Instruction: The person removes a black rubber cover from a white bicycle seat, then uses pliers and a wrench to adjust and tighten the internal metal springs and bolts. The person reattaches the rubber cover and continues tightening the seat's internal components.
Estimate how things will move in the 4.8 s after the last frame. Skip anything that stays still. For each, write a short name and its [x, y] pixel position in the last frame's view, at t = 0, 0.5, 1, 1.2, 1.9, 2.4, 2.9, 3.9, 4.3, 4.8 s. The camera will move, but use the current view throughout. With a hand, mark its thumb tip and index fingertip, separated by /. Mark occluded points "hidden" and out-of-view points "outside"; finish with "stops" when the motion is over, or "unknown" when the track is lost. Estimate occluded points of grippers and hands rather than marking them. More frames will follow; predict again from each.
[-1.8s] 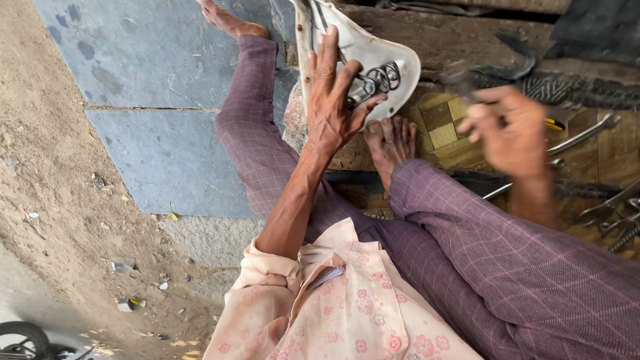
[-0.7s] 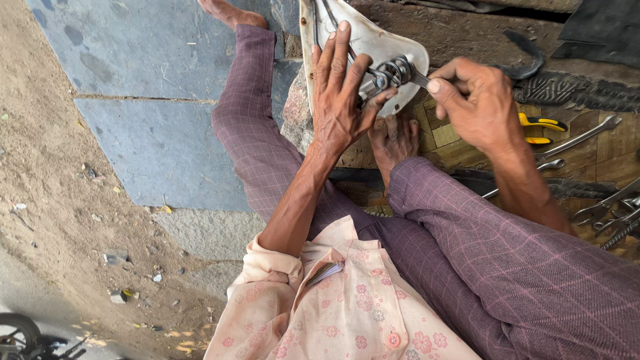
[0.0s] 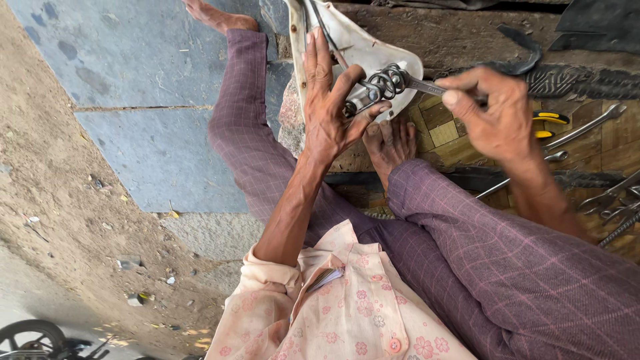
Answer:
flat open-ended steel wrench: [438, 91] [416, 39] [459, 96] [436, 118] [426, 113] [423, 116] [401, 117] [397, 22] [537, 33] [426, 77]
left hand: [388, 106]/[361, 71] [399, 116]/[382, 76] [392, 111]/[370, 71] [389, 107]/[366, 73] [384, 107]/[359, 69] [385, 106]/[361, 71] [386, 106]/[361, 69] [390, 111]/[372, 71] [385, 112]/[368, 72] [382, 103]/[364, 65]
right hand: [447, 90]/[442, 82] [373, 76]/[379, 55] [474, 127]/[467, 111] [450, 134]/[441, 120] [434, 134]/[432, 117] [432, 132]/[430, 116] [398, 136]/[392, 111] [389, 1]/[391, 7] outside/[541, 5] [400, 79]/[406, 62]

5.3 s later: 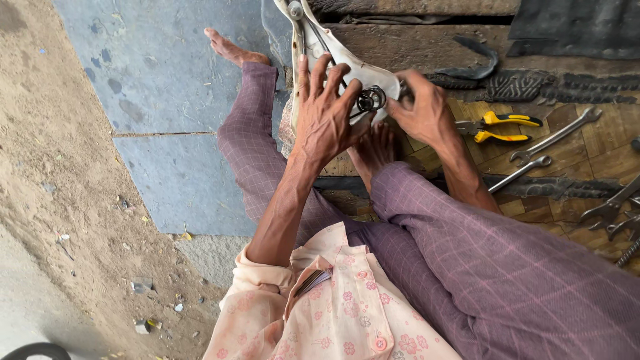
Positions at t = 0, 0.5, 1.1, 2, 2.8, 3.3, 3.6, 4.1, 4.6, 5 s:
white bicycle seat with metal springs: [342, 72] [336, 76] [335, 82] [339, 83] [336, 84] [337, 84] [339, 87] [340, 85] [332, 90] [321, 107]
flat open-ended steel wrench: [406, 95] [462, 94] [398, 130] hidden [405, 132] [397, 131] [386, 70] [509, 67] [474, 83] [474, 83]
left hand: [372, 117]/[360, 86] [369, 123]/[348, 105] [365, 131]/[345, 110] [375, 130]/[356, 103] [378, 127]/[370, 87] [379, 128]/[372, 89] [380, 130]/[372, 89] [376, 128]/[385, 98] [369, 118]/[368, 97] [377, 135]/[371, 108]
right hand: [389, 98]/[398, 85] [488, 91]/[484, 88] [409, 142]/[409, 128] unknown

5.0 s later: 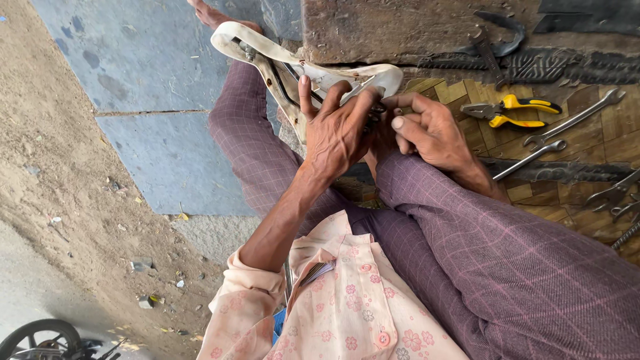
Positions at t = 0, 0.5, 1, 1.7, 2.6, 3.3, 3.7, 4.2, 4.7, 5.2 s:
left hand: [380, 118]/[374, 89] [387, 117]/[368, 88] [385, 114]/[374, 91] [382, 114]/[362, 84] [381, 117]/[371, 90] [380, 117]/[369, 94] [381, 116]/[369, 95] [380, 116]/[371, 98] [382, 118]/[370, 96] [374, 121]/[380, 91]
right hand: [397, 119]/[386, 102] [390, 106]/[388, 101] [390, 100]/[395, 103] [383, 100]/[387, 102] [387, 98]/[391, 100] [381, 98]/[389, 101] [384, 95]/[389, 103] [378, 93]/[389, 102] [381, 96]/[390, 102] [397, 101]/[397, 107]

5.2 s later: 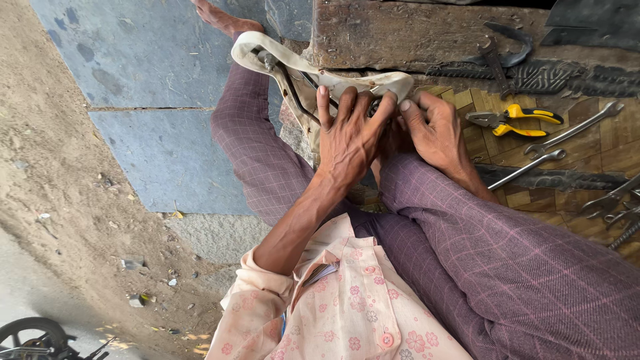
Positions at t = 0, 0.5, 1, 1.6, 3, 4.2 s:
white bicycle seat with metal springs: [325, 88] [322, 88] [313, 96] [308, 108] [357, 56] [349, 48]
left hand: [381, 125]/[389, 96] [378, 123]/[392, 98] [373, 129]/[373, 99] [367, 125]/[364, 103] [367, 102]/[364, 67] [382, 105]/[381, 71]
right hand: [404, 106]/[404, 112] [397, 107]/[392, 117] [390, 105]/[386, 117] [380, 112]/[383, 112] [389, 82]/[384, 61] [399, 72]/[388, 46]

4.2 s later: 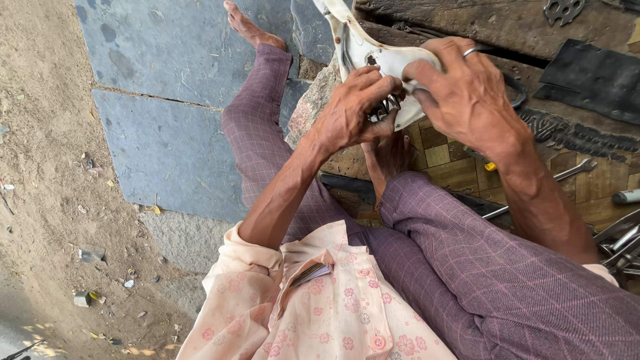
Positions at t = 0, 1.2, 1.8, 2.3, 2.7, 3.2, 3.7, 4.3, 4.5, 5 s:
left hand: [394, 120]/[400, 89] [391, 109]/[397, 87] [389, 103]/[396, 77] [390, 102]/[393, 76] [390, 103]/[394, 79] [392, 102]/[396, 73] [396, 103]/[397, 78] [400, 107]/[403, 75] stops
right hand: [415, 92]/[409, 68] [407, 91]/[399, 67] [410, 89]/[404, 61] [407, 91]/[400, 59] [409, 85]/[401, 55] [410, 88]/[405, 62] [411, 91]/[408, 62] [416, 91]/[413, 66] [423, 91]/[411, 62] [427, 87]/[415, 64]

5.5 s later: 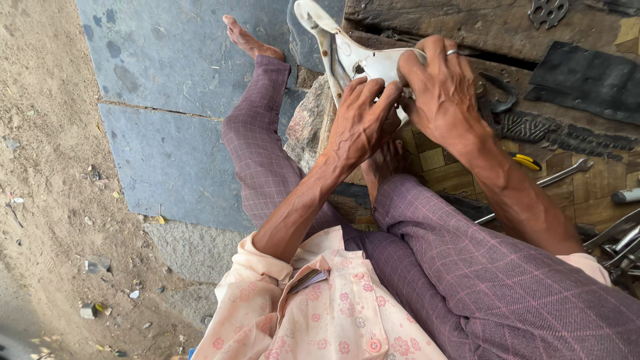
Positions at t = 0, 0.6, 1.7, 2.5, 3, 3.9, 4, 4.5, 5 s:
white bicycle seat with metal springs: [365, 68] [367, 67] [365, 73] [354, 81] [346, 88] [379, 71] [389, 66] [380, 76] [380, 76]
bolt with round white head: hidden hidden hidden [422, 130] [411, 115] [537, 117] stops
left hand: [395, 115]/[399, 87] [392, 112]/[401, 83] [380, 116]/[397, 71] [390, 119]/[396, 92] [388, 138]/[398, 100] [419, 81]/[425, 50] [408, 57]/[412, 34] [327, 75]/[331, 62] [382, 123]/[367, 48]
right hand: [419, 90]/[410, 73] [409, 94]/[408, 75] [409, 85]/[414, 79] [434, 114]/[416, 113] [430, 101]/[412, 94] [594, 120]/[599, 106] [596, 124]/[598, 111] [501, 107]/[505, 102] [481, 117]/[496, 112]

